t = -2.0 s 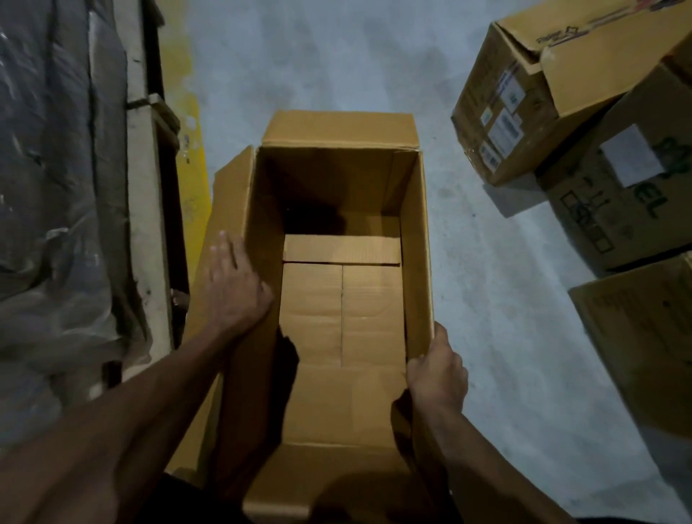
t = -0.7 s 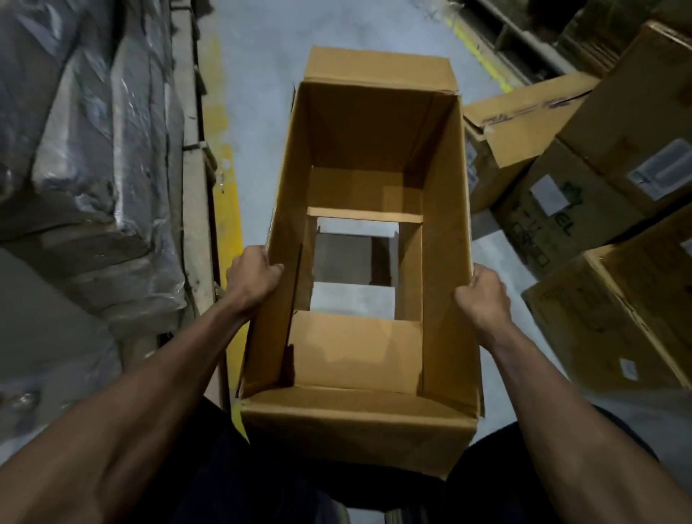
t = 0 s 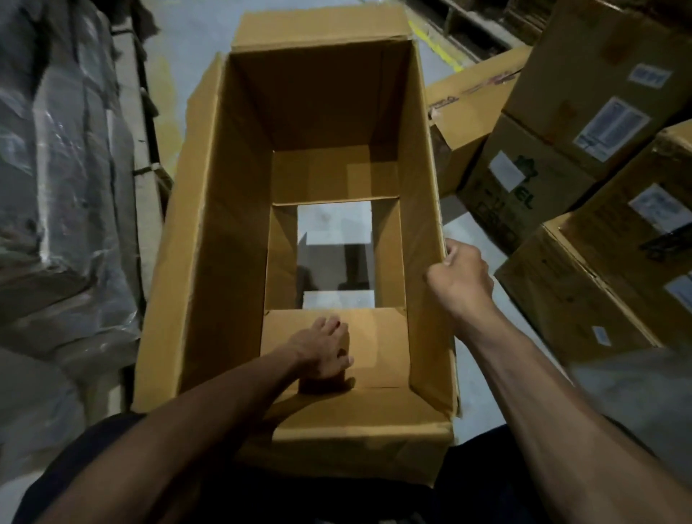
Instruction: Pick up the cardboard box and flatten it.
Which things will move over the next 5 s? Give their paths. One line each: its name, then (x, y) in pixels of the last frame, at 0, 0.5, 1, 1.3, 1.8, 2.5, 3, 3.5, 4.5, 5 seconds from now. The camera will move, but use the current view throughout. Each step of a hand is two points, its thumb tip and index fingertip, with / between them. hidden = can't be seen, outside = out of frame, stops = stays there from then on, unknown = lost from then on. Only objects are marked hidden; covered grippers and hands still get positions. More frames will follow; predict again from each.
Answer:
brown boAt cardboard box: (319, 243) (319, 237) (320, 234) (330, 248) (338, 257) (380, 265) (415, 245) (369, 230) (321, 219) (353, 234)
right hand: (434, 257)/(420, 249) (426, 259)/(418, 242) (424, 254)/(416, 234) (429, 258)/(422, 241) (456, 262)/(446, 248) (449, 239)/(448, 228) (438, 220)/(440, 204) (386, 190)/(402, 174) (417, 271)/(428, 263) (401, 271)/(410, 265)

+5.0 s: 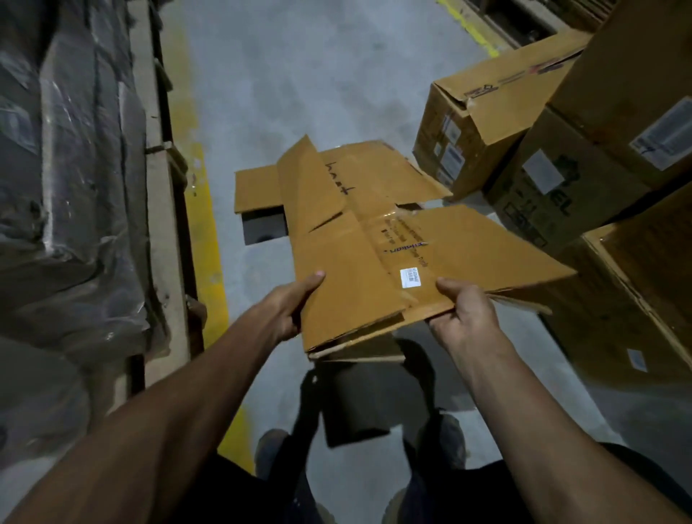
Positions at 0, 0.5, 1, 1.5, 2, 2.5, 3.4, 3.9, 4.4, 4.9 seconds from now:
brown boAt cardboard box: (378, 238) (359, 246) (333, 264) (328, 248) (333, 223) (278, 80) hidden hidden hidden hidden
left hand: (330, 274)/(328, 288) (294, 303)/(291, 330) (289, 329)/(300, 346) (251, 301)/(257, 297) (269, 305)/(258, 298) (185, 218)/(184, 228) unknown
right hand: (430, 283)/(439, 275) (423, 287)/(421, 283) (396, 311)/(399, 297) (398, 290)/(404, 274) (404, 277)/(404, 272) (439, 179)/(457, 178) unknown

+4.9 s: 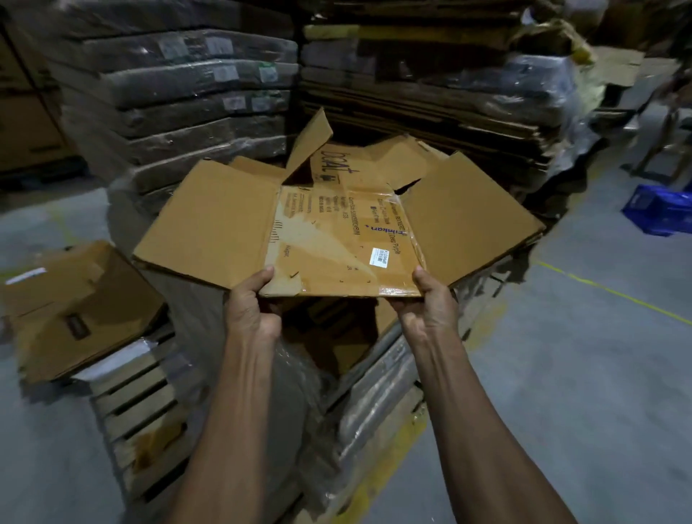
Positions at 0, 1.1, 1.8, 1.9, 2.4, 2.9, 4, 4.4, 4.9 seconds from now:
left hand: (278, 271)/(275, 261) (359, 279)/(357, 282) (380, 277)/(384, 280) (395, 273)/(400, 276) (463, 278)/(458, 280) (588, 369)/(586, 363) unknown
right hand: (404, 272)/(401, 266) (398, 244)/(402, 245) (410, 248)/(408, 253) (418, 254)/(415, 258) (496, 284)/(514, 287) (636, 424)/(682, 458) unknown

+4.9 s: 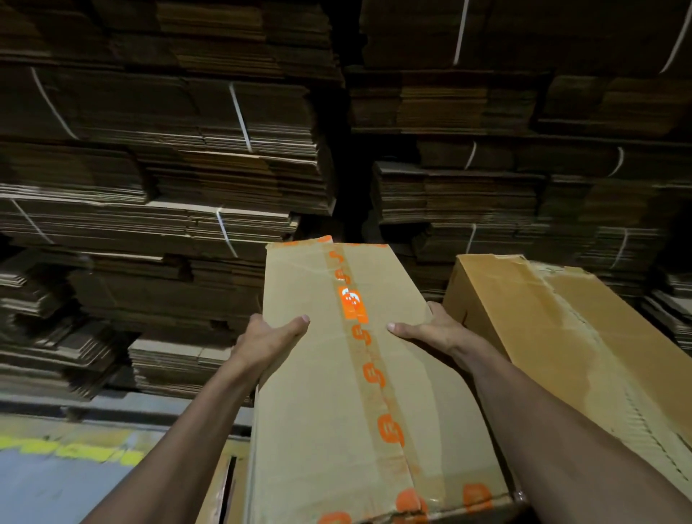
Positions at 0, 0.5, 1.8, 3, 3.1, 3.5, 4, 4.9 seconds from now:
pale cardboard box with orange tape: (371, 378) (366, 375) outside outside outside outside outside outside

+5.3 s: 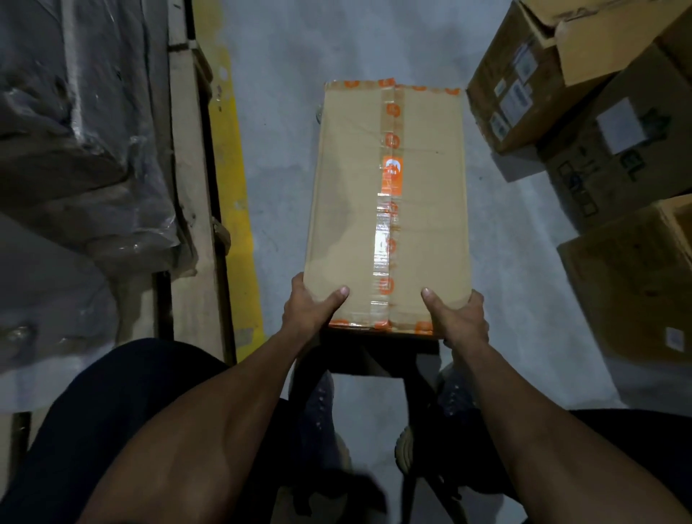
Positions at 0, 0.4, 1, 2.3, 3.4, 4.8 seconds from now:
pale cardboard box with orange tape: (389, 211) (395, 199) (421, 273) (460, 160) (424, 283) (378, 239)
left hand: (350, 287)/(311, 274) (356, 229)/(322, 193) (375, 154)/(363, 77) (358, 273)/(345, 170) (379, 99)/outside (342, 303)/(309, 245)
right hand: (423, 286)/(460, 291) (469, 230)/(493, 214) (560, 146)/(576, 139) (476, 298)/(576, 211) (595, 111)/outside (399, 286)/(429, 254)

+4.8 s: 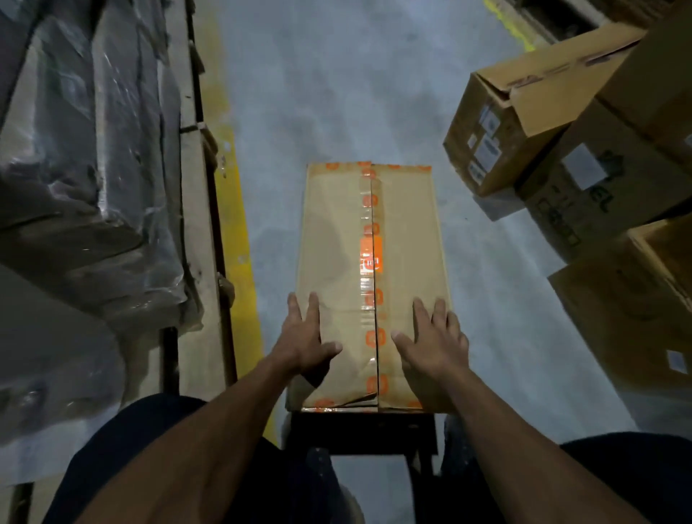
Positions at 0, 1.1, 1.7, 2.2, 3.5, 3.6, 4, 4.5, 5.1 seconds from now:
pale cardboard box with orange tape: (371, 283) (354, 284) (368, 277) (366, 257) (377, 260) (377, 259) (375, 258) (375, 262) (378, 288)
left hand: (341, 347)/(308, 293) (275, 304)/(274, 290) (305, 305)/(292, 304) (299, 281)/(286, 289) (300, 293)/(295, 292) (300, 293)/(298, 296) (311, 287)/(296, 268) (352, 289)/(339, 298) (363, 405)/(346, 379)
right hand: (394, 326)/(420, 294) (391, 331)/(414, 297) (392, 325)/(414, 291) (367, 305)/(364, 294) (441, 282)/(454, 292) (444, 282)/(452, 293) (431, 279)/(450, 262) (392, 300)/(412, 311) (406, 412)/(411, 388)

